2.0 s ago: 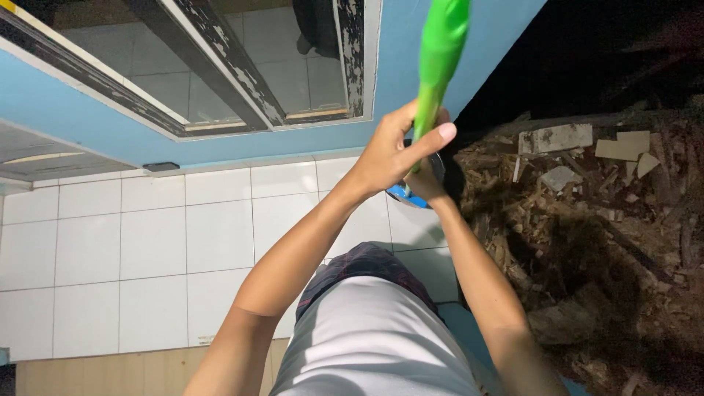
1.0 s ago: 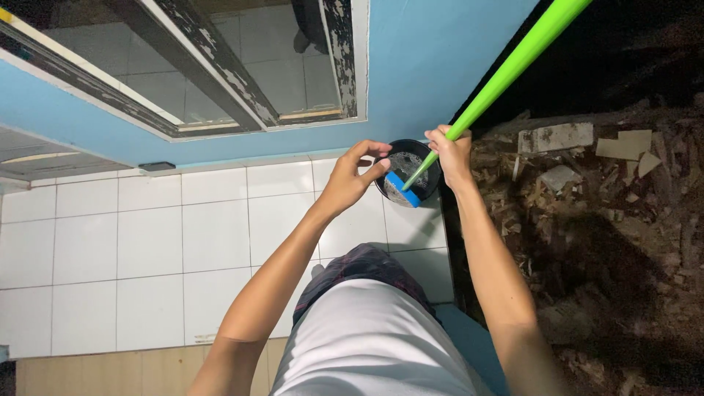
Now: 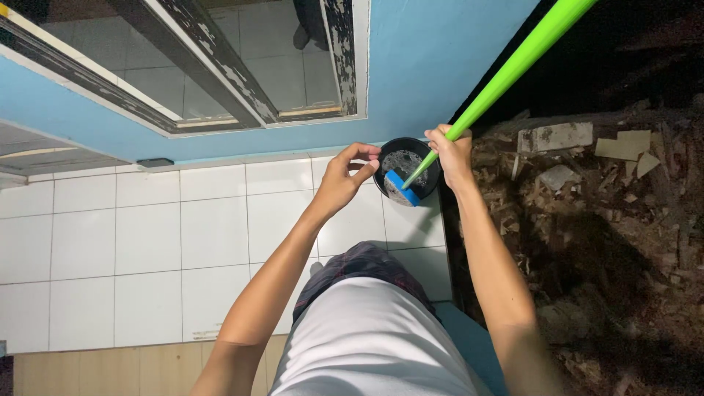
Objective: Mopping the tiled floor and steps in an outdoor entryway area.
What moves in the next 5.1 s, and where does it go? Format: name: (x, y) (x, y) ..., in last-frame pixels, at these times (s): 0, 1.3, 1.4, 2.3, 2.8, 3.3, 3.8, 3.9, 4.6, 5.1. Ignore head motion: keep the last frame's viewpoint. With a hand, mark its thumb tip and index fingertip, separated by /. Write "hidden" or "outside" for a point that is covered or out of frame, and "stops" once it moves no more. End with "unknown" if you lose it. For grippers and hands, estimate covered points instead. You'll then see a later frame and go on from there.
string mop with green handle: (454, 132) (239, 192) (213, 223) (184, 388) (118, 368) (42, 343) outside outside outside outside
left hand: (378, 163)/(379, 153) (98, 201)/(137, 189) (25, 273)/(78, 263) outside outside (53, 377)/(62, 371) outside outside outside outside
right hand: (427, 131)/(445, 148) (290, 199)/(312, 203) (275, 212)/(294, 214) (233, 392)/(238, 383) (176, 368)/(173, 356) (122, 348)/(109, 339) (59, 327)/(49, 320) (46, 321)/(35, 315) outside outside

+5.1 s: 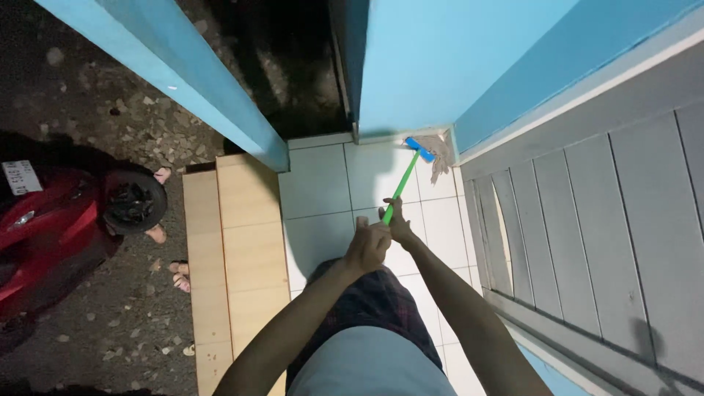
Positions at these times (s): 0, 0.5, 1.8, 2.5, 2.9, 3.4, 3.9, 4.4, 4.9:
string mop with green handle: (404, 181) (326, 183) (333, 159) (325, 166) (258, 195) (336, 174) (398, 171) (429, 225) (401, 267)
left hand: (388, 235)/(381, 245) (314, 236)/(312, 244) (333, 215)/(330, 215) (307, 213)/(305, 214) (235, 237)/(219, 245) (313, 219)/(305, 222) (383, 202)/(372, 206) (420, 239)/(405, 236) (410, 219)/(392, 219)
right hand: (384, 206)/(384, 200) (309, 220)/(310, 208) (336, 197)/(340, 196) (313, 196)/(316, 187) (256, 234)/(260, 230) (330, 206)/(339, 206) (372, 194)/(378, 195) (398, 234)/(402, 234) (381, 248)/(387, 252)

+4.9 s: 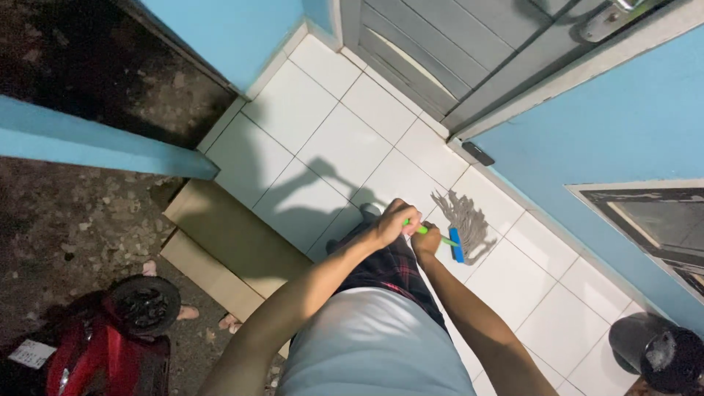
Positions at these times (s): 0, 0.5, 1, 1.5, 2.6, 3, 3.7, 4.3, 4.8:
string mop with green handle: (443, 239) (345, 173) (354, 210) (471, 258) (308, 245) (294, 257) (445, 283) (434, 280) (326, 268)
left hand: (416, 214)/(403, 228) (335, 214)/(331, 226) (380, 282)/(373, 288) (477, 314)/(460, 310) (320, 305)/(325, 316) (321, 324)/(322, 337) (425, 325)/(423, 332) (419, 295)/(401, 311) (347, 320)/(352, 327)
right hand: (413, 225)/(421, 222) (327, 189)/(334, 188) (347, 235)/(355, 235) (441, 263)/(442, 256) (317, 264)/(312, 256) (313, 277)/(309, 273) (414, 289)/(423, 286) (402, 269)/(411, 265) (330, 279)/(330, 270)

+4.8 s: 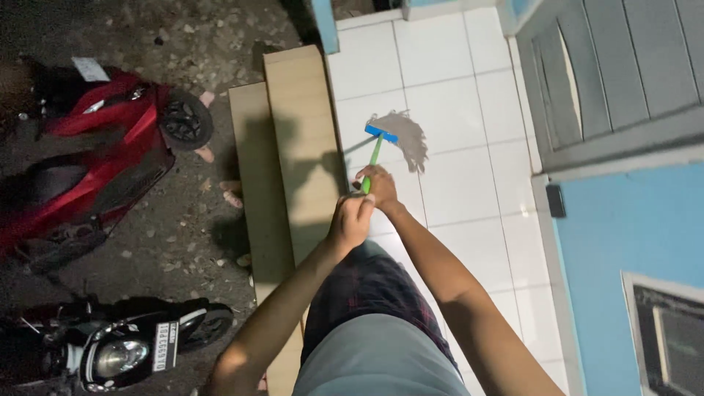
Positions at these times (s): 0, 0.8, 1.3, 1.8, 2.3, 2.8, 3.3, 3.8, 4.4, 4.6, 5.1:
string mop with green handle: (374, 157) (373, 141) (364, 71) (371, 92) (380, 78) (358, 158) (373, 140) (370, 209) (383, 245) (393, 261) (352, 339)
left hand: (372, 197)/(367, 211) (376, 202)/(378, 206) (379, 116)/(381, 122) (374, 148)/(373, 144) (384, 135)/(388, 139) (358, 221)/(357, 225) (384, 181)/(384, 185) (365, 285)/(364, 268) (376, 300)/(378, 298) (385, 320)/(383, 316) outside
right hand: (357, 180)/(362, 173) (373, 202)/(363, 179) (380, 125)/(362, 99) (372, 152)/(363, 135) (381, 130)/(372, 111) (362, 223)/(350, 199) (390, 194)/(371, 174) (372, 264)/(354, 249) (376, 294)/(366, 276) (387, 307)/(377, 292) outside/(324, 379)

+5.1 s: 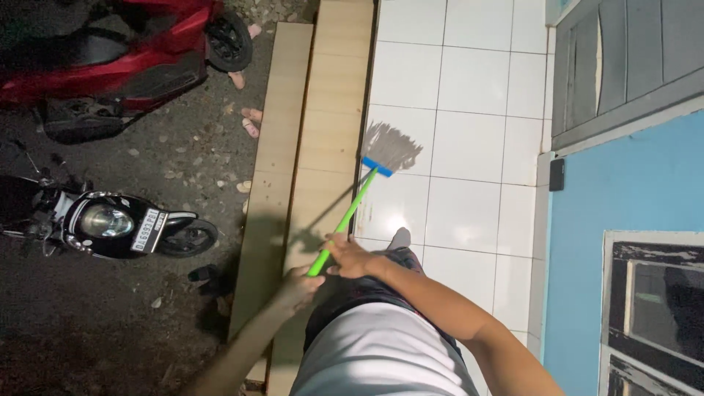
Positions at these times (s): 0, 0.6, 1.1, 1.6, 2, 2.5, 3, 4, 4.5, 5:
string mop with green handle: (353, 208) (389, 173) (357, 223) (364, 190) (384, 206) (437, 234) (479, 221) outside (545, 358) (487, 266)
left hand: (322, 278)/(322, 276) (378, 227)/(372, 228) (320, 293)/(313, 294) (349, 241)/(346, 239) (380, 274)/(371, 257) (406, 294)/(402, 276) (453, 273)/(449, 250) outside outside/(548, 392) (505, 342)/(491, 341)
right hand: (329, 273)/(320, 248) (376, 227)/(370, 205) (337, 294)/(321, 260) (351, 248)/(342, 220) (363, 246)/(369, 241) (399, 265)/(402, 261) (445, 268)/(448, 244) outside (500, 325)/(493, 318) (454, 248)/(448, 248)

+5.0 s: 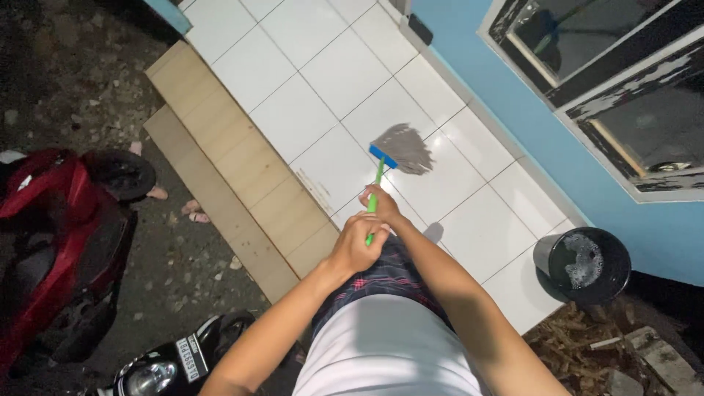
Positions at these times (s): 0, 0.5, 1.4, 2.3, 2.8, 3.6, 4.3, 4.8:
string mop with green handle: (377, 180) (388, 214) (522, 254) (559, 248) (571, 319) (468, 205) (518, 264) (565, 352)
left hand: (384, 230)/(382, 236) (379, 278)/(372, 278) (517, 304)/(497, 295) (575, 288)/(555, 286) (582, 357)/(560, 346) (460, 253)/(444, 250) (507, 312)/(495, 304) (540, 367)/(523, 351)
right hand: (372, 184)/(369, 188) (363, 236)/(370, 237) (472, 248)/(478, 254) (503, 243)/(507, 246) (511, 301)/(519, 310) (417, 209)/(423, 217) (461, 259)/(467, 267) (500, 319)/(502, 331)

